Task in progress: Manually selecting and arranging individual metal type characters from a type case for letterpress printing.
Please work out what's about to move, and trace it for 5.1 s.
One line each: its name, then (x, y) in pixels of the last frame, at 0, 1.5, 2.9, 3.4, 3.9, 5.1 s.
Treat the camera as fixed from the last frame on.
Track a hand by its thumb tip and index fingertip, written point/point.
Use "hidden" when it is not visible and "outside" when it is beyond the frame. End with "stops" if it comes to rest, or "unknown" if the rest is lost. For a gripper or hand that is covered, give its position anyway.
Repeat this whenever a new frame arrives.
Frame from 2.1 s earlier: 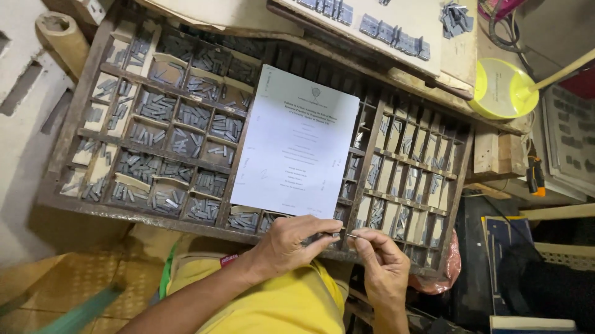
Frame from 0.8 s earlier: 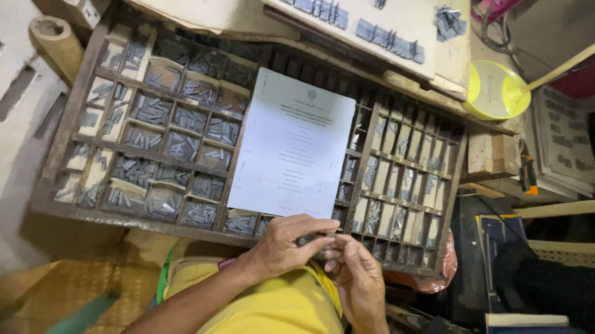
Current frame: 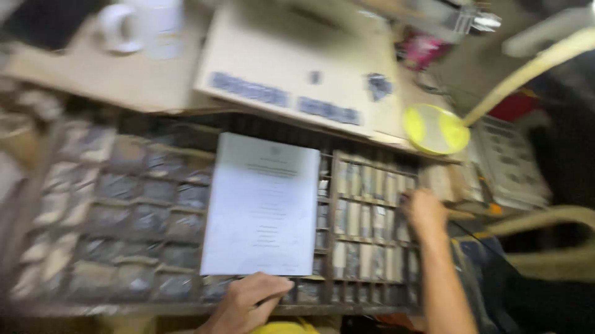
small row of metal type: (277, 293) (281, 289) (296, 294) (297, 292) (295, 302) (279, 288)
left hand: (277, 297)/(288, 285) (285, 294)/(287, 281) (299, 295)/(303, 279) (299, 294)/(303, 275) (296, 309)/(301, 285) (283, 296)/(283, 277)
right hand: (403, 205)/(403, 199) (320, 280)/(315, 276) (307, 290)/(301, 290) (314, 290)/(302, 282) (303, 296)/(303, 274) (324, 192)/(324, 188)

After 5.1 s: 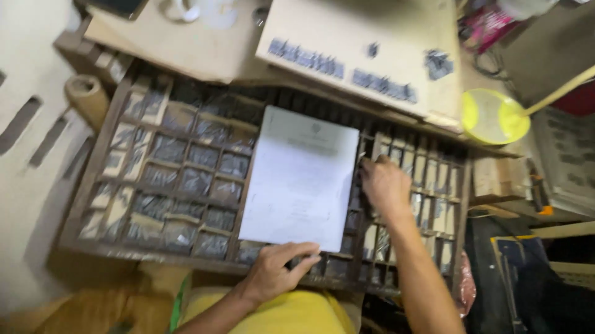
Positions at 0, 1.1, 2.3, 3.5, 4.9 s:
small row of metal type: (313, 254) (308, 258) (309, 259) (309, 259) (325, 280)
left hand: (317, 263)/(319, 245) (314, 265)/(313, 245) (315, 266)/(313, 246) (315, 266)/(312, 247) (327, 283)/(330, 268)
right hand: (364, 170)/(364, 166) (366, 174)/(368, 171) (342, 270)/(341, 261) (342, 269)/(341, 262) (338, 283)/(335, 264)

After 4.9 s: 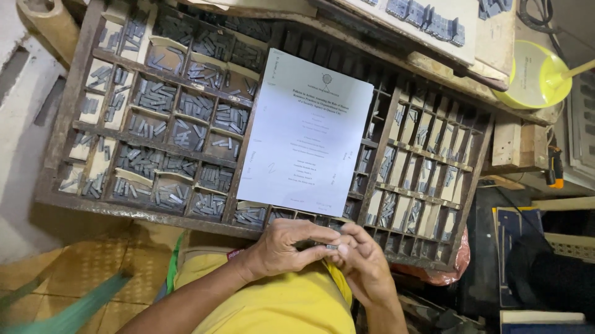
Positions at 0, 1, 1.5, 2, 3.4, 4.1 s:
small row of metal type: (329, 247) (326, 242) (328, 247) hidden (317, 219) (318, 220)
left hand: (332, 250)/(336, 235) (332, 247)/(338, 237) (332, 248)/(345, 237) (334, 244)/(349, 238) (323, 226)/(323, 207) (322, 228)/(322, 209)
right hand: (342, 249)/(339, 230) (342, 240)/(339, 219) (332, 246)/(335, 221) (330, 244)/(332, 218) (350, 222)/(348, 216) (350, 221)/(347, 216)

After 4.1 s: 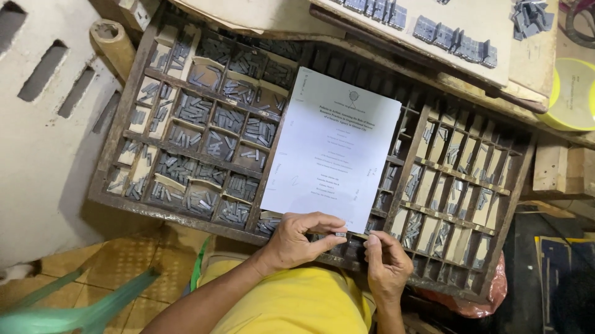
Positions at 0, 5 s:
small row of metal type: (339, 235) (459, 10)
right hand: (373, 238)/(370, 233) (480, 1)/outside

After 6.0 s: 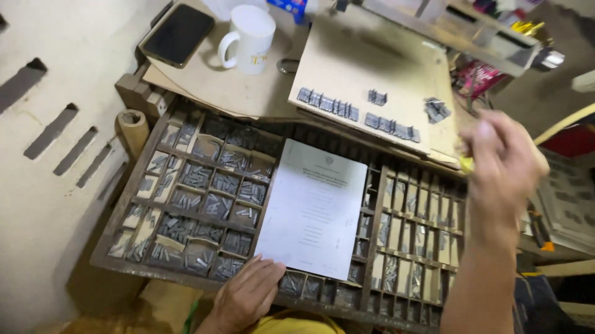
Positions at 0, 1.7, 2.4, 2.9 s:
left hand: (276, 284)/(282, 268) (138, 255)/(152, 231) (147, 254)/(143, 261) (152, 243)/(149, 229)
right hand: (474, 125)/(466, 120) (385, 278)/(385, 277) stops

